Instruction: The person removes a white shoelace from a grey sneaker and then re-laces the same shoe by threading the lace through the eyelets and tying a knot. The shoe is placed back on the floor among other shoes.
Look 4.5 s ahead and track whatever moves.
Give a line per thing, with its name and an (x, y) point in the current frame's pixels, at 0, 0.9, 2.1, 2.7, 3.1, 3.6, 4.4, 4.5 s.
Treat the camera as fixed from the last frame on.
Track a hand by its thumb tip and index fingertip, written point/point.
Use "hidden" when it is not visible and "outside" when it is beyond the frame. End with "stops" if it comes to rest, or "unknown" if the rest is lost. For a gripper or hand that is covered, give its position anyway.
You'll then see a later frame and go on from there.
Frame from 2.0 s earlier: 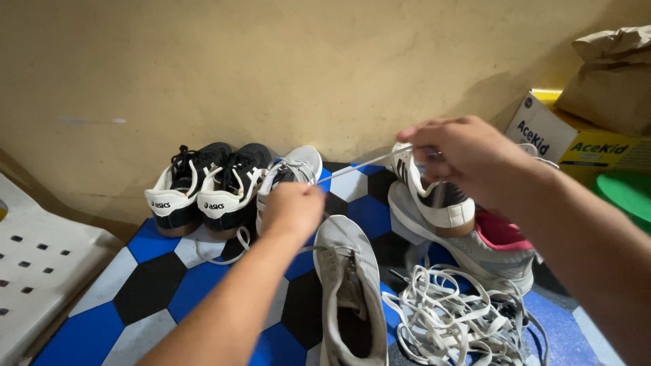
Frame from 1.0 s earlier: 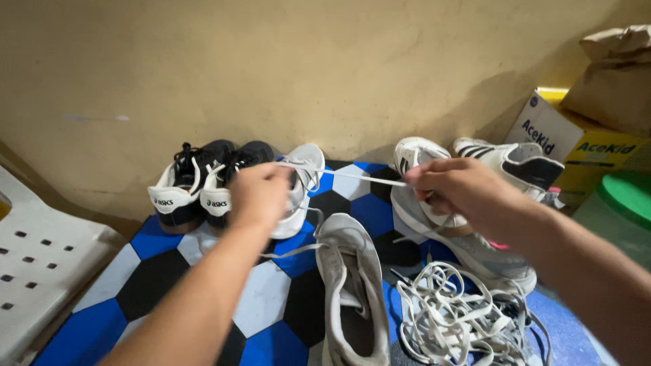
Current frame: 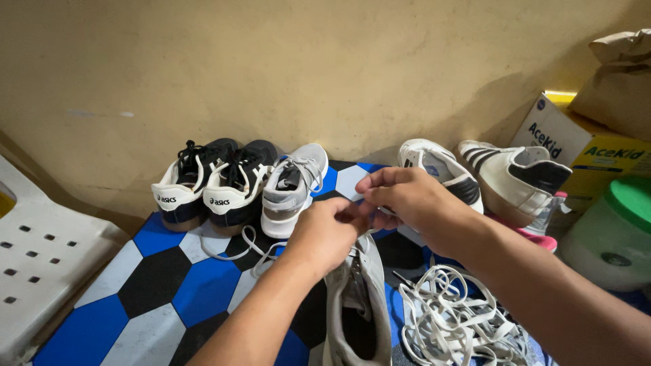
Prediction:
white shoelace: (280, 247) (308, 242) (360, 207) (356, 213) (360, 212) (302, 189) (332, 211) (335, 212)
left hand: (360, 219)/(357, 218) (233, 255)/(227, 261) (370, 224)/(373, 216) (341, 175)/(342, 184) (344, 181)/(346, 182) (196, 139)/(205, 141) (313, 179)/(323, 185) (316, 182)/(330, 187)
right hand: (371, 194)/(363, 196) (390, 209)/(369, 202) (370, 187)/(359, 198) (360, 201)/(353, 211) (356, 194)/(347, 206) (367, 214)/(367, 226) (319, 160)/(309, 160) (320, 161)/(310, 160)

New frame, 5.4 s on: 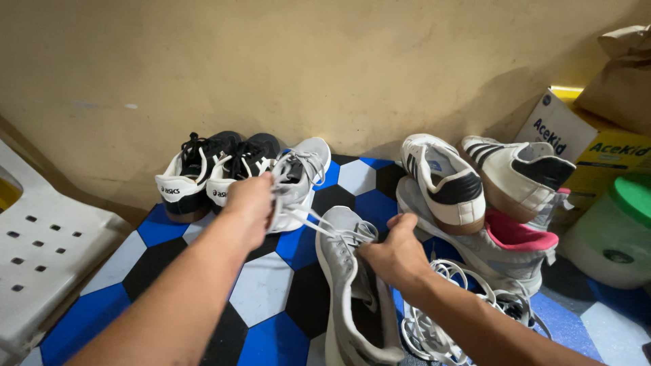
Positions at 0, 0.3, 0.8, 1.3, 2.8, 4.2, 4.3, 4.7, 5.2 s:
grey sneaker, mostly unlaced: (356, 287) (363, 282) (346, 291) (353, 291) (354, 304) (355, 299) (354, 299) (351, 293) (350, 293)
white shoelace: (300, 213) (259, 205) (235, 239) (204, 256) (361, 220) (386, 256) (390, 259) (375, 259) (344, 245)
tangled pile of white shoelaces: (463, 313) (463, 313) (463, 313) (476, 312) (499, 330) stops
left hand: (270, 171)/(280, 179) (203, 170)/(210, 171) (177, 219)/(183, 218) (330, 235)/(300, 223) (361, 184)/(359, 195) (346, 256)/(319, 263) (358, 271)/(323, 265) (342, 256)/(326, 259) (324, 249)/(324, 245)
right hand: (362, 250)/(394, 225) (380, 243)/(406, 216) (377, 242)/(382, 238) (406, 306)/(396, 268) (371, 206)/(365, 207) (435, 129)/(417, 128) (414, 147)/(398, 149) (381, 211)/(367, 204) (365, 253)/(360, 249)

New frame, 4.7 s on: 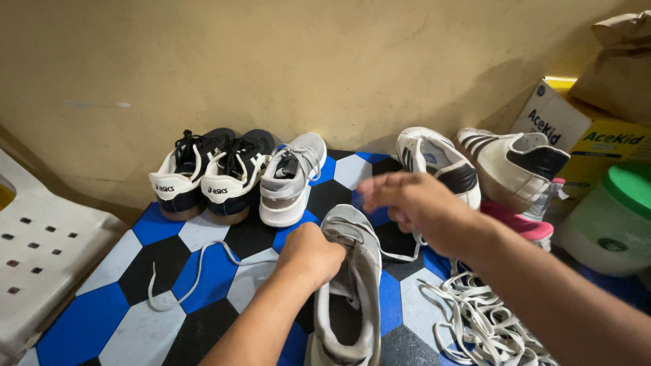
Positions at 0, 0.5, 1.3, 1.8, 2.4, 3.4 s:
white shoelace: (371, 250) (341, 238) (340, 234) (346, 235) (348, 230) (306, 244)
left hand: (339, 249)/(323, 251) (321, 242)/(321, 238) (324, 238)/(327, 239) (338, 233)/(340, 236) (349, 232)/(349, 233) (262, 206)/(253, 193)
right hand: (377, 202)/(363, 196) (362, 245)/(357, 241) (353, 239)/(355, 245) (353, 234)/(358, 235) (360, 231)/(366, 215) (365, 243)/(366, 228)

